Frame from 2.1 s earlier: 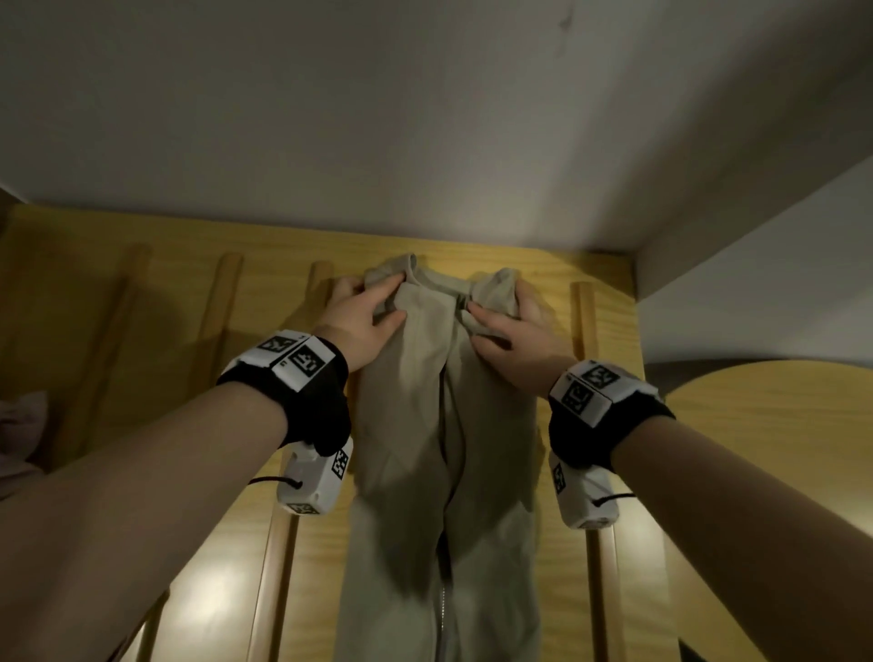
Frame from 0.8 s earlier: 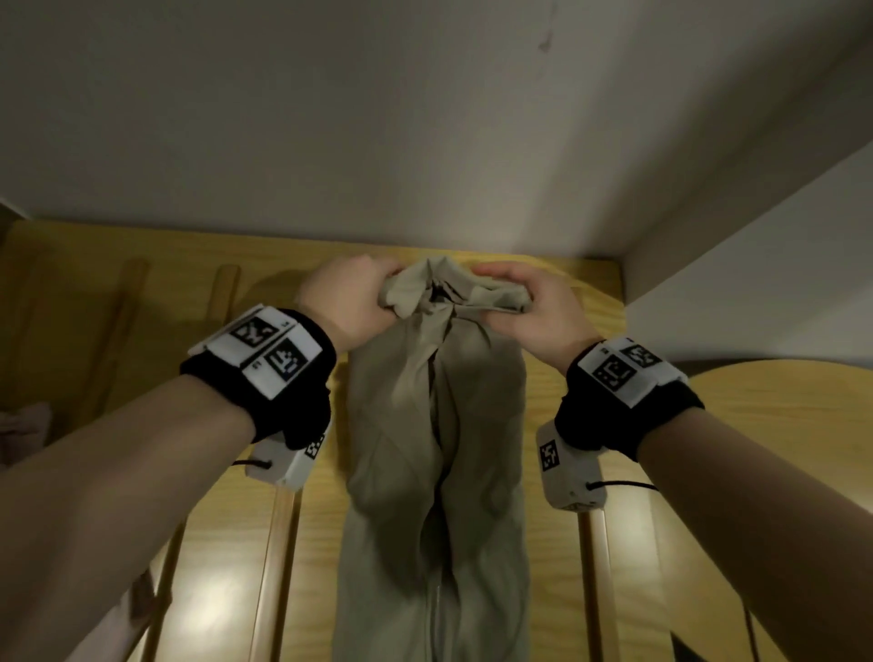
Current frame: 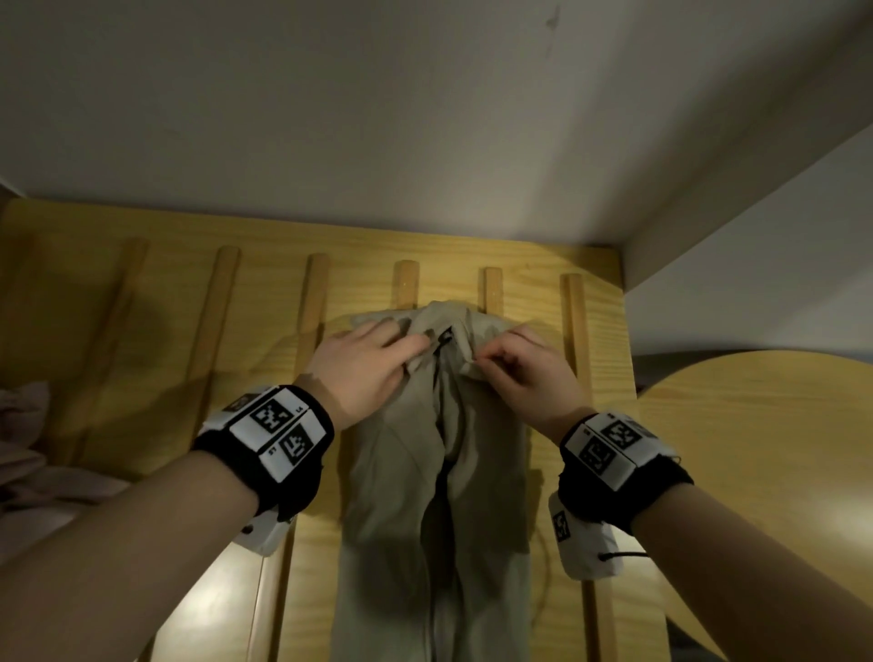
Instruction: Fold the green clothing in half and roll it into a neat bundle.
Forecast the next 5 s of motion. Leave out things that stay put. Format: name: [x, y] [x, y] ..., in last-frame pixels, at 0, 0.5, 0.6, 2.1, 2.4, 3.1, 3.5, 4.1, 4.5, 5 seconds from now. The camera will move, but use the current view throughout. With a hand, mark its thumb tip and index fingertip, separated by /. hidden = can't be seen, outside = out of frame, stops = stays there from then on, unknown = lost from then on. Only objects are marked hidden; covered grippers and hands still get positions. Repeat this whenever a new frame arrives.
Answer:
green zip-up top: [435, 471] [438, 477] [437, 478] [433, 493] [431, 485] [434, 497] [436, 493] [442, 519] [440, 515] [440, 512]
left hand: [402, 366]/[427, 337] [396, 371]/[405, 364] [392, 363]/[402, 359] [406, 360]/[423, 297] [383, 336]/[449, 310] [383, 368]/[449, 340] [409, 462]/[390, 430] [448, 454]/[499, 439] [446, 445]/[483, 410] [445, 439]/[488, 414]
right hand: [473, 364]/[475, 360] [484, 362]/[479, 342] [488, 364]/[478, 342] [460, 375]/[489, 346] [488, 352]/[496, 312] [452, 352]/[450, 299] [453, 340]/[456, 308] stops

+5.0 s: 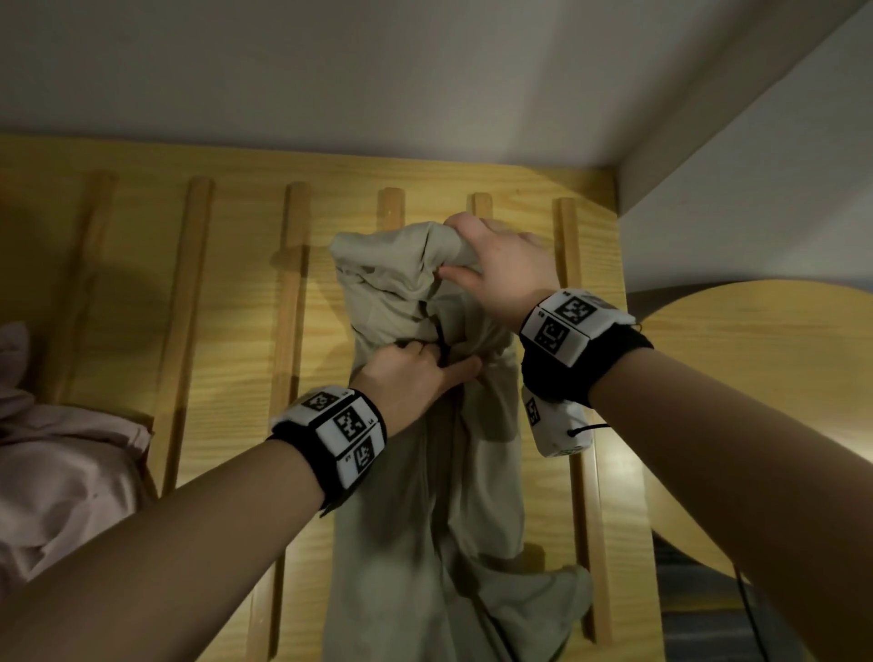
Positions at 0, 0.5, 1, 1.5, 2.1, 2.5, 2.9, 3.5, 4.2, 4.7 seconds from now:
green zip-up top: [436, 437] [430, 424] [429, 439] [428, 452] [420, 475] [420, 453] [437, 446] [437, 440] [417, 441] [422, 454]
left hand: [440, 369]/[481, 344] [465, 457]/[477, 442] [483, 611]/[506, 588] outside/[521, 639] outside [444, 603]/[484, 545] [452, 402]/[448, 341] [458, 362]/[465, 307] [304, 354]/[350, 377] [374, 418]/[383, 397]
right hand: [440, 265]/[448, 235] [442, 266]/[448, 235] [442, 271]/[446, 238] [441, 274]/[449, 236] [440, 282]/[448, 244] [446, 283]/[452, 243] [460, 260]/[464, 224] [468, 283]/[464, 241] [444, 422]/[433, 394] [506, 396]/[539, 359]

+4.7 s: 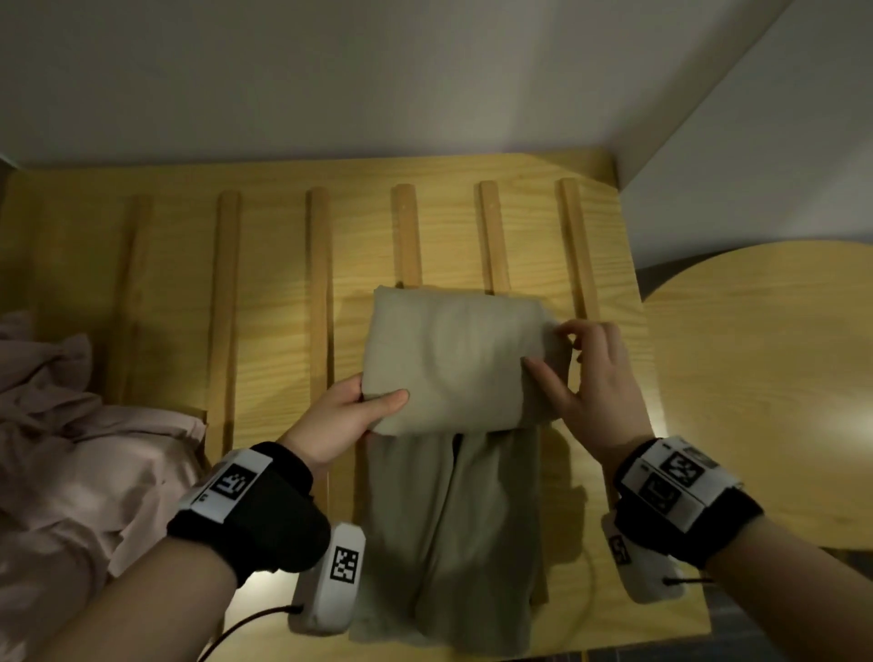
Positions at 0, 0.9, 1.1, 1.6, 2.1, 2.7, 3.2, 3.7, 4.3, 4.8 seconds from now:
green zip-up top: [454, 423] [455, 442] [456, 445] [457, 446] [451, 393] [447, 420] [449, 429] [451, 456] [456, 424] [513, 249]
left hand: [407, 394]/[413, 375] [389, 370]/[389, 365] [398, 381]/[387, 369] [409, 400]/[382, 373] [406, 363]/[387, 313] [358, 427]/[374, 410] [467, 398]/[448, 314] [442, 438]/[457, 401] [432, 422]/[443, 362] [506, 257]/[487, 215]
right hand: [527, 362]/[555, 327] [537, 357]/[534, 388] [525, 368]/[535, 368] [501, 408]/[525, 360] [521, 391]/[529, 307] [529, 421]/[529, 409] [502, 436]/[521, 372] [490, 460]/[520, 371] [579, 325]/[585, 267] [554, 373]/[622, 282]

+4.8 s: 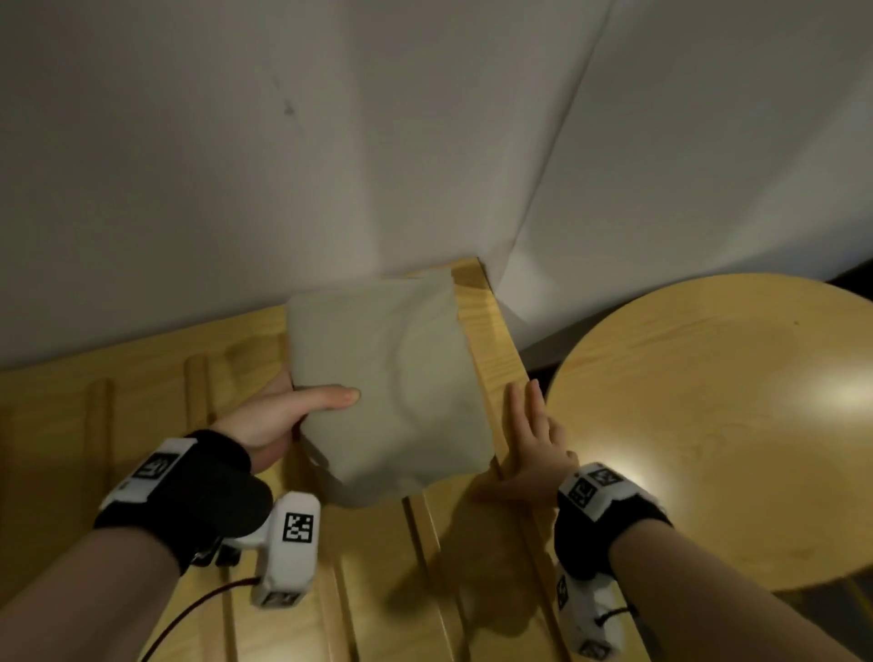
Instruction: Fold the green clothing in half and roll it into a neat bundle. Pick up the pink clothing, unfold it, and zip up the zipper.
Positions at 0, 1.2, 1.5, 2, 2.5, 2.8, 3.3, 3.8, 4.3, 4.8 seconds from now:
green zip-up top: [389, 385] [462, 300] [454, 299] [448, 322] stops
left hand: [365, 413]/[356, 358] [459, 308]/[423, 255] [465, 402]/[488, 333] [480, 390]/[500, 339] [388, 505]/[399, 442] outside/[131, 576] outside unknown
right hand: [466, 492]/[511, 381] [472, 498]/[514, 377] [472, 499]/[514, 377] [469, 499]/[512, 379] [475, 491]/[510, 380] [472, 484]/[475, 395] outside/[126, 634] outside unknown

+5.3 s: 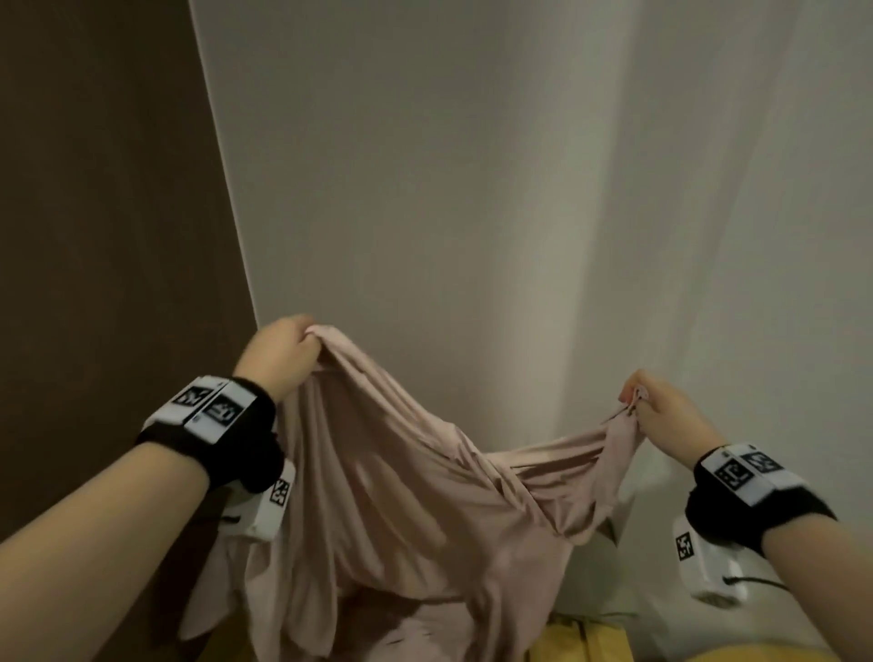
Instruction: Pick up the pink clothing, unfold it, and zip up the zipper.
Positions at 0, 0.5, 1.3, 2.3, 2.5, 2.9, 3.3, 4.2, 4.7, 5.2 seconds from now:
pink garment: [409, 525] [410, 524] [453, 495] [488, 504] [470, 498] [446, 490] [447, 528] [463, 518] [475, 466] [443, 515]
left hand: [311, 333]/[316, 344] [367, 309]/[393, 306] [408, 487]/[418, 483] [423, 298]/[428, 298] [451, 264]/[444, 283] [375, 285]/[381, 279] [351, 300]/[342, 343] [368, 392]/[369, 342] [434, 478]/[434, 429] [348, 342]/[355, 365]
right hand: [648, 405]/[624, 405] [445, 446]/[450, 428] [493, 325]/[471, 321] [525, 402]/[562, 399] [466, 438]/[520, 395] [509, 387]/[507, 396] [493, 374]/[480, 367] [433, 336]/[447, 369] [455, 247]/[471, 300] [509, 380]/[517, 350]

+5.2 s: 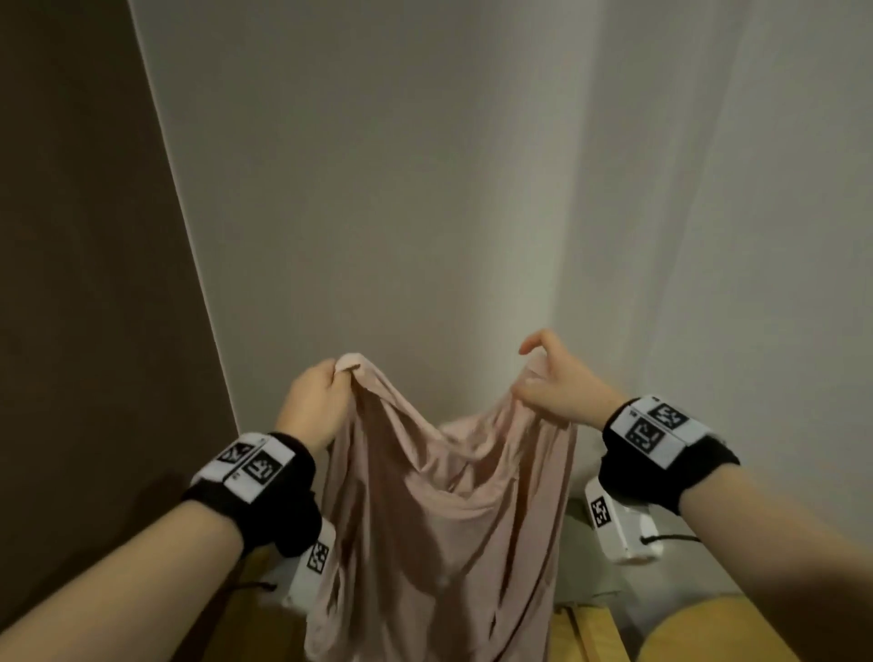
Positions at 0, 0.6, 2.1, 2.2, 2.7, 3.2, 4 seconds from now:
pink garment: [443, 525] [436, 539] [431, 572] [423, 573] [420, 541] [437, 516] [425, 547]
left hand: [343, 359]/[350, 382] [428, 383]/[425, 380] [347, 427]/[327, 435] [365, 425]/[344, 429] [340, 439]/[340, 418] [304, 440]/[302, 460] [427, 418]/[426, 435]
right hand: [513, 385]/[518, 355] [430, 386]/[436, 403] [455, 400]/[455, 382] [402, 458]/[397, 402] [436, 379]/[433, 381] [479, 359]/[477, 341] [408, 354]/[396, 314]

